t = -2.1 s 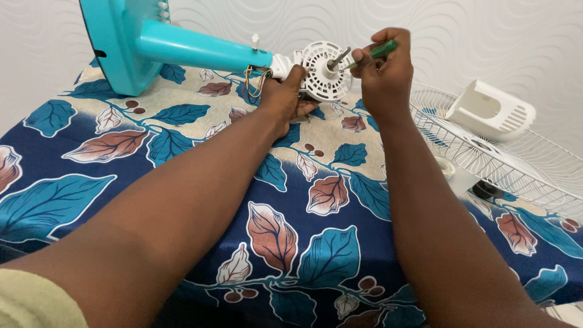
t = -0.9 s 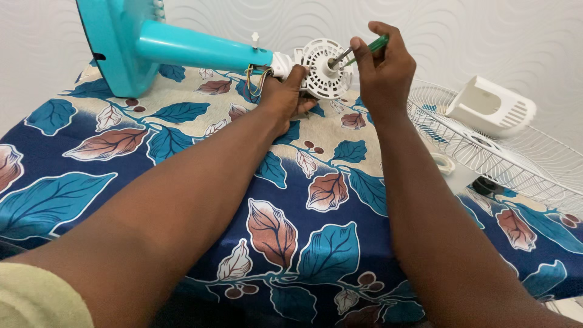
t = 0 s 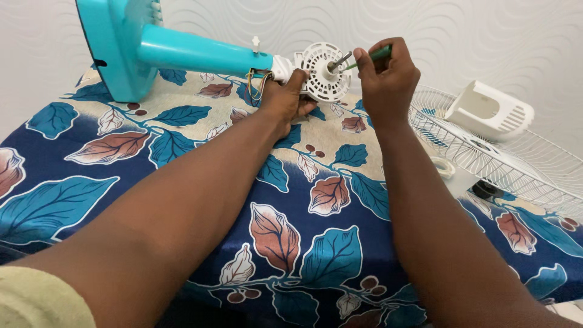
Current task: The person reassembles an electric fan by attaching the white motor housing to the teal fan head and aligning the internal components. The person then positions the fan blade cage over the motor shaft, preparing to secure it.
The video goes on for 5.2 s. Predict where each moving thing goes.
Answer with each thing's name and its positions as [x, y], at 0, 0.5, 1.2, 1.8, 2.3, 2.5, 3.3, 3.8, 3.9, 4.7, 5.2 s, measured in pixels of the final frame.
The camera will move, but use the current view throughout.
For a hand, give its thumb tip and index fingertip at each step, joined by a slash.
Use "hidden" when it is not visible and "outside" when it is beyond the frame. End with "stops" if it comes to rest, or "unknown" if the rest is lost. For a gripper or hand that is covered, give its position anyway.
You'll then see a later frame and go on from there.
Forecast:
green screwdriver: [370, 56] [369, 52] [375, 62] [375, 55] [370, 58] [369, 57] [370, 64] [369, 56] [372, 55] [380, 45] [355, 47]
right hand: [358, 48]/[372, 52] [364, 49]/[364, 53] [364, 47]/[374, 57] [372, 55]/[375, 55] [367, 60]/[368, 55] [366, 60]/[367, 53] [361, 53]/[369, 81] [361, 53]/[362, 52] [362, 53]/[368, 59] [375, 47]/[377, 42] [351, 43]/[358, 38]

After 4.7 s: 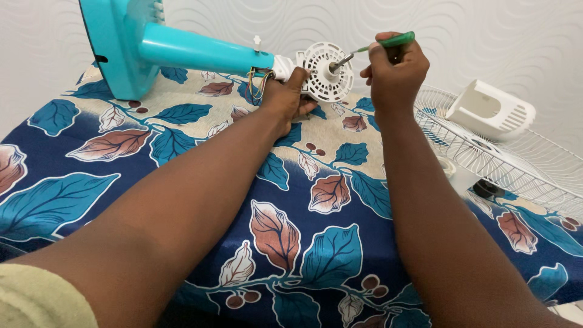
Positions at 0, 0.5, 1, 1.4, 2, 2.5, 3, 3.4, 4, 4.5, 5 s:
green screwdriver: [381, 44] [356, 45] [345, 54] [345, 53] [344, 51] [340, 53] [337, 54] [340, 53] [337, 52] [375, 39] [368, 53]
right hand: [376, 46]/[378, 41] [351, 41]/[358, 36] [339, 48]/[350, 51] [338, 46]/[351, 51] [332, 50]/[355, 24] [336, 40]/[349, 15] [342, 40]/[348, 14] [344, 42]/[356, 9] [335, 38]/[351, 5] [382, 26]/[412, 1] [371, 45]/[396, 13]

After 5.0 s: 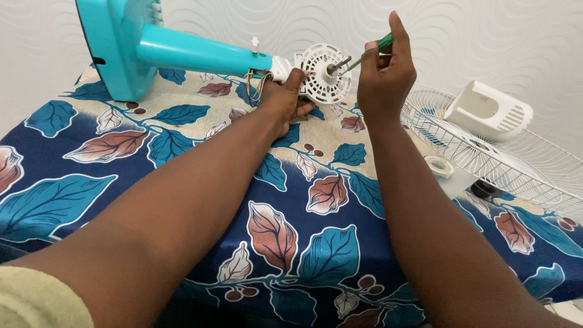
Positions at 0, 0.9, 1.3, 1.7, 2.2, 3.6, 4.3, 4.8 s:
green screwdriver: [367, 54] [365, 50] [364, 53] [365, 53] [366, 57] [376, 82] [351, 122] [352, 130]
left hand: [306, 73]/[305, 78] [306, 73]/[305, 77] [306, 73]/[305, 77] [306, 73]/[304, 78] [306, 74]/[304, 78] [306, 75]/[307, 81] [305, 66]/[306, 85] [308, 67]/[307, 89]
right hand: [371, 45]/[395, 14] [368, 50]/[394, 11] [356, 48]/[376, 19] [356, 48]/[377, 27] [353, 49]/[367, 50] [355, 88]/[369, 67] [318, 92]/[331, 87] [346, 104]/[343, 114]

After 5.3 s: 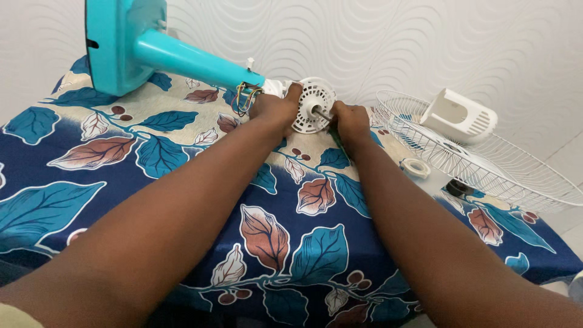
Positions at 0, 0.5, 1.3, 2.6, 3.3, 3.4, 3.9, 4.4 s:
teal table fan body with motor: [194, 62] [193, 66] [187, 71] stops
white plastic motor housing: [459, 116] [459, 116] [459, 116] [444, 117] [452, 121] [454, 121] [425, 100] [338, 62]
left hand: [300, 86]/[284, 115] [299, 94]/[275, 93] [337, 94]/[329, 94] [330, 104]/[326, 102] [330, 105]/[327, 102] [329, 104]/[328, 102] [330, 96]/[327, 95] [312, 72]/[306, 49]
right hand: [336, 107]/[330, 120] [335, 103]/[328, 116] [338, 103]/[325, 113] [435, 125]/[456, 99] [427, 125]/[434, 116] [423, 130]/[432, 124] [424, 81]/[434, 82] [351, 62]/[354, 48]

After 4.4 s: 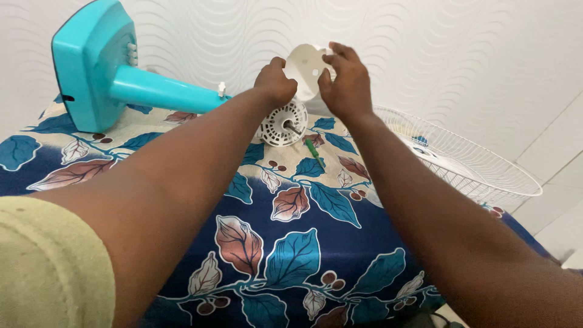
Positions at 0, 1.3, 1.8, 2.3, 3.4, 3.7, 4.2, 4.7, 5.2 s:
white plastic motor housing: [312, 73] [319, 85] [321, 79] [322, 87] [321, 93] [320, 92] [311, 75] [304, 73] [295, 67]
left hand: [291, 83]/[283, 61] [243, 64]/[242, 67] [248, 102]/[243, 99] [250, 100]/[242, 95] [262, 147]/[253, 124] [263, 145]/[258, 118] [265, 148]/[266, 120] stops
right hand: [326, 72]/[327, 58] [318, 109]/[332, 85] [322, 108]/[345, 83] [317, 109]/[347, 81] [317, 106]/[324, 125] [315, 105]/[321, 123] [326, 99]/[333, 105] [321, 95]/[306, 106] [318, 91]/[302, 100]

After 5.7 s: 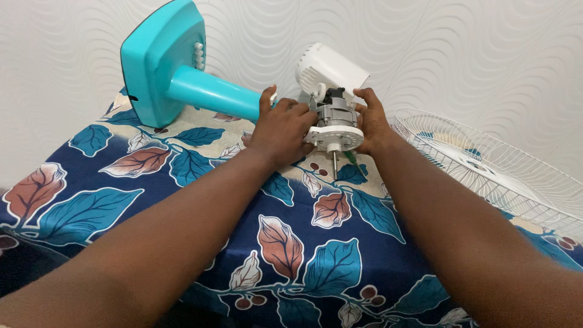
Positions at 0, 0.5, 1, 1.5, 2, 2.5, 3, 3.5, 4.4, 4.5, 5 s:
white plastic motor housing: [332, 72] [338, 68] [358, 68] [363, 72] [364, 76] [361, 89] [367, 88] [357, 82] [354, 84] stops
right hand: [357, 90]/[336, 103] [357, 90]/[339, 102] [362, 105]/[369, 96] [357, 106]/[394, 101] [367, 92]/[387, 99] [359, 118]/[385, 99] [372, 119]/[392, 86] [362, 116]/[384, 84] [356, 119]/[381, 81] [362, 114]/[381, 80] [371, 92]/[381, 90]

